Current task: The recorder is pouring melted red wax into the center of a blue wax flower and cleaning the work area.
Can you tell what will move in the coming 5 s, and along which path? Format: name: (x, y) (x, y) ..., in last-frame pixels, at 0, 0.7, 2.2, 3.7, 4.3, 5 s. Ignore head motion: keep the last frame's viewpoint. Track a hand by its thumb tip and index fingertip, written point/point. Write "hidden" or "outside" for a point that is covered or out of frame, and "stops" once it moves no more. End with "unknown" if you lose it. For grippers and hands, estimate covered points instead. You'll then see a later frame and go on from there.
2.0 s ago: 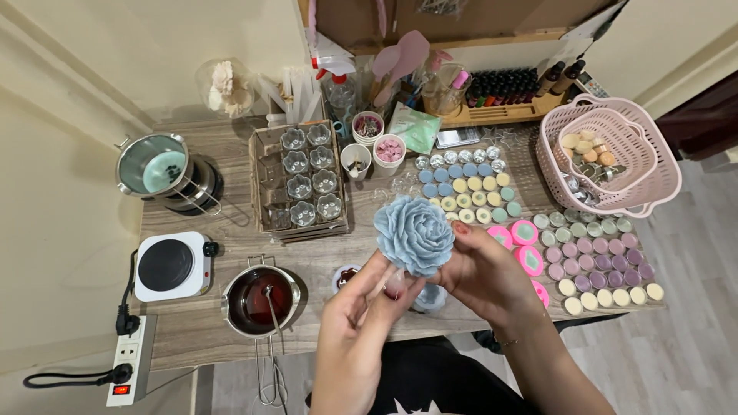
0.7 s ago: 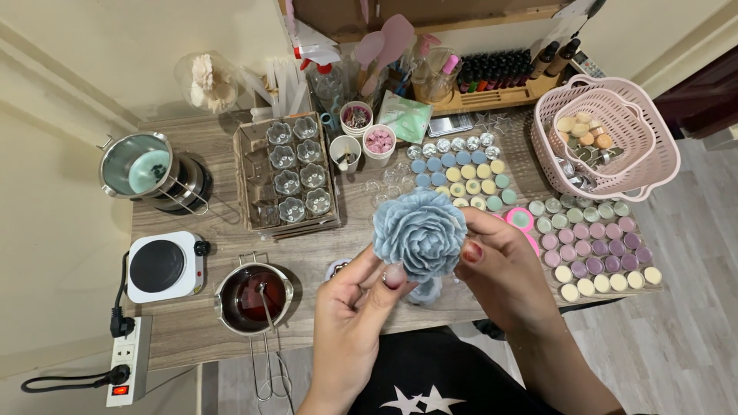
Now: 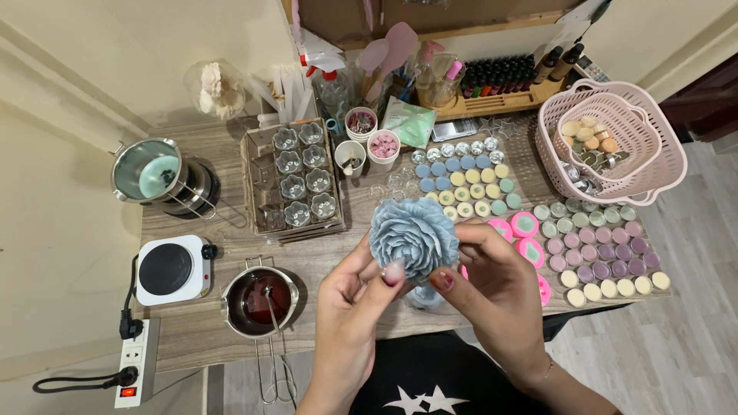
blue wax flower: (413, 239) (407, 238) (426, 223) (410, 237) (400, 246) (425, 241)
left hand: (396, 267)/(396, 224) (379, 259)/(385, 225) (421, 290)/(392, 224) (367, 253)/(366, 204) (349, 253)/(373, 242) (370, 247)/(389, 206)
right hand: (434, 275)/(436, 235) (451, 253)/(428, 225) (469, 227)/(430, 206) (471, 255)/(449, 224) (491, 259)/(463, 257) (468, 259)/(476, 205)

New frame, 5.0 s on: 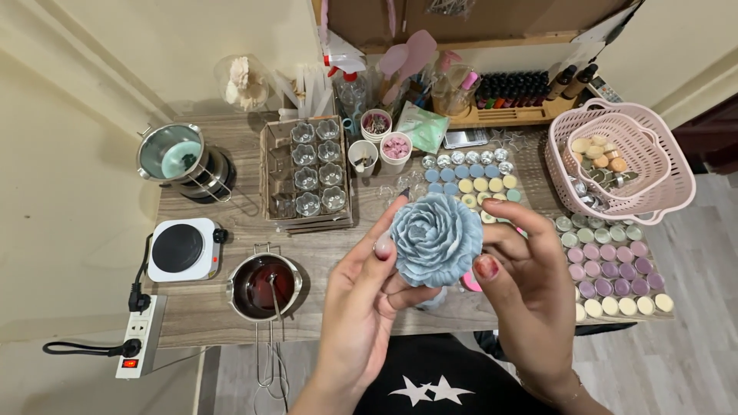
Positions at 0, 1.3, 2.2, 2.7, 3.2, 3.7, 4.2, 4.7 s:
blue wax flower: (436, 240) (440, 241) (388, 226) (405, 147) (396, 139) (397, 141) (397, 139) (395, 134)
left hand: (381, 241)/(402, 203) (435, 288)/(383, 210) (367, 238)/(371, 224) (338, 257)/(330, 239) (324, 273)/(315, 251) (336, 277)/(328, 254) (335, 272)/(327, 251) (333, 261)/(342, 260)
right hand: (478, 260)/(489, 208) (485, 263)/(475, 195) (381, 246)/(397, 199) (392, 155)/(425, 127) (386, 151)/(412, 117) (386, 156)/(410, 116) (388, 153)/(411, 114) (404, 182)/(436, 153)

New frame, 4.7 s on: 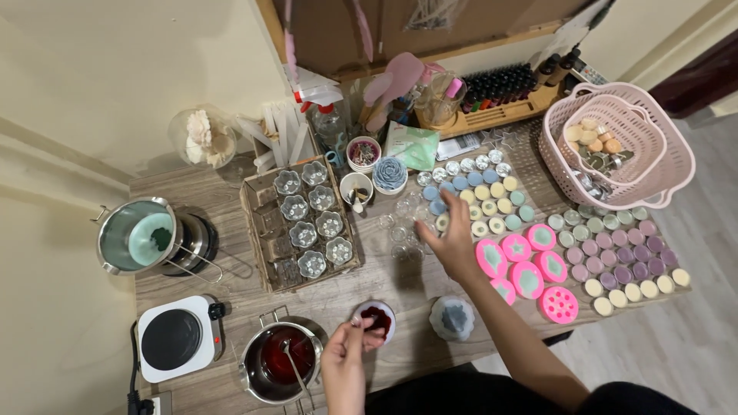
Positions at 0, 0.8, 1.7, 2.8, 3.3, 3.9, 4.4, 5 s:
pale blue silicone mold: (452, 318) (452, 318) (453, 319) (446, 310) (446, 313) (466, 314) (477, 311) (503, 334)
left hand: (357, 326)/(366, 321) (439, 318)/(436, 298) (407, 364)/(384, 344) (427, 334)/(412, 316) (430, 322)/(422, 305) (457, 315)/(445, 305) (465, 317)/(456, 314) (489, 330)/(472, 321)
right hand: (415, 225)/(443, 189) (464, 308)/(463, 317) (465, 355)/(465, 292) (454, 346)/(452, 283) (458, 363)/(456, 283) (485, 307)/(461, 291) (494, 297)/(473, 289) (503, 341)/(484, 312)

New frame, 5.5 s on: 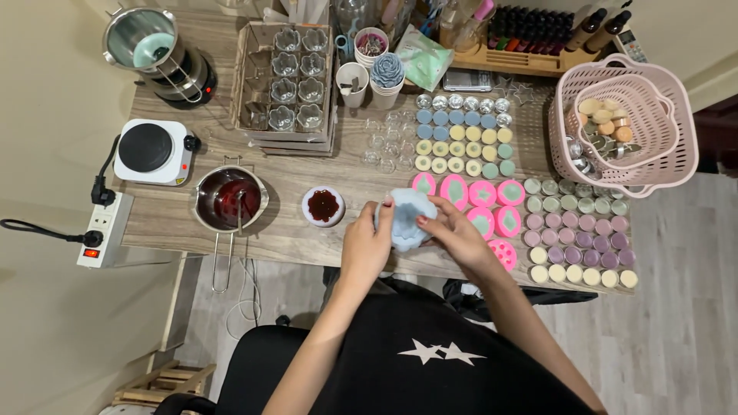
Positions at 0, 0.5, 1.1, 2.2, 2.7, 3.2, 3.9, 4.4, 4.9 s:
pale blue silicone mold: (407, 219) (395, 218) (387, 198) (319, 177) (318, 179) (287, 176) (329, 188) (362, 194) (381, 200)
steel pot of red wax with spoon: (229, 198) (229, 198) (246, 205) (117, 144) (128, 140) (116, 134) stops
left hand: (392, 202)/(384, 208) (374, 203)/(375, 211) (253, 251)/(237, 256) (136, 186)/(132, 198) (149, 180)/(139, 190) (232, 173)/(233, 150) (310, 174)/(317, 164) (334, 175)/(341, 172) (350, 176)/(355, 185)
right hand: (424, 220)/(420, 201) (401, 217)/(398, 201) (391, 191)/(392, 188) (319, 171)/(328, 170) (319, 172)/(329, 170) (289, 171)/(294, 158) (332, 188)/(337, 173) (366, 193)/(365, 180) (384, 198)/(381, 185)

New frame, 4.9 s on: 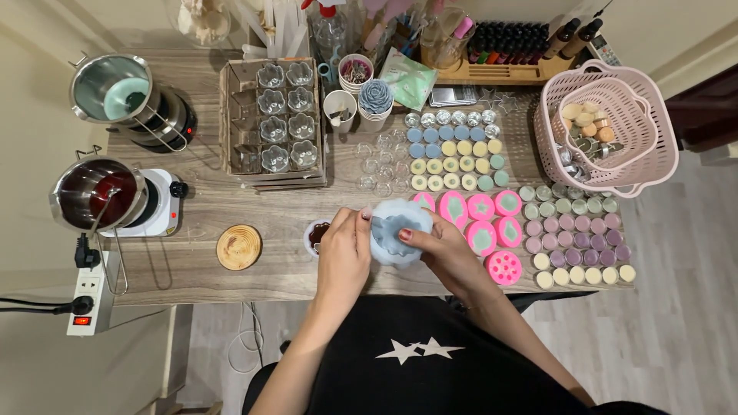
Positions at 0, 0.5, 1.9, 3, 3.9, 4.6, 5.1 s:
pale blue silicone mold: (399, 233) (393, 246) (355, 222) (362, 229) (346, 214) (345, 230) (343, 233)
left hand: (366, 214)/(369, 220) (375, 224)/(378, 208) (331, 205)/(330, 201) (336, 214)/(337, 195) (308, 190)/(315, 189) (329, 201)/(330, 211) (316, 203)/(321, 210)
right hand: (403, 232)/(395, 216) (394, 255)/(388, 210) (352, 227)/(348, 204) (358, 231)/(354, 212) (341, 221)/(338, 196) (339, 242)/(338, 207) (338, 247)/(337, 215)

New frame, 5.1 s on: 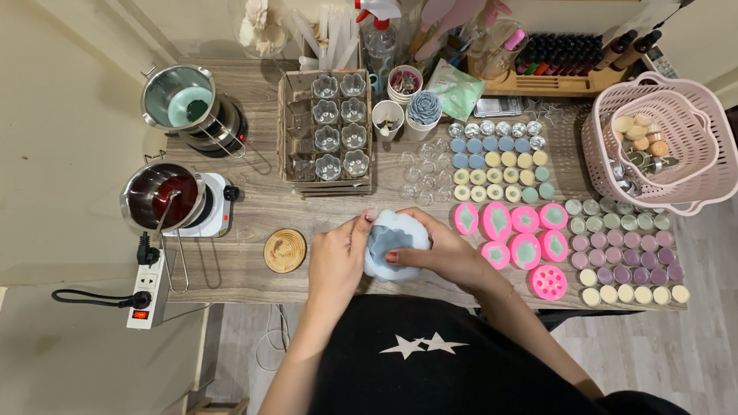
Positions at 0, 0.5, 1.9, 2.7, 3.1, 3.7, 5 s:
pale blue silicone mold: (395, 244) (394, 249) (393, 255) (399, 201) (400, 197) (390, 201) (405, 218)
left hand: (372, 215)/(372, 220) (373, 213)/(371, 237) (387, 217)/(385, 218) (405, 222)/(371, 198) (395, 217)/(375, 190) (363, 213)/(350, 188) (369, 214)/(375, 200)
right hand: (391, 259)/(387, 226) (387, 244)/(387, 220) (406, 230)/(397, 218) (430, 189)/(426, 179) (432, 189)/(430, 177) (421, 214)/(426, 170) (411, 255)/(438, 181)

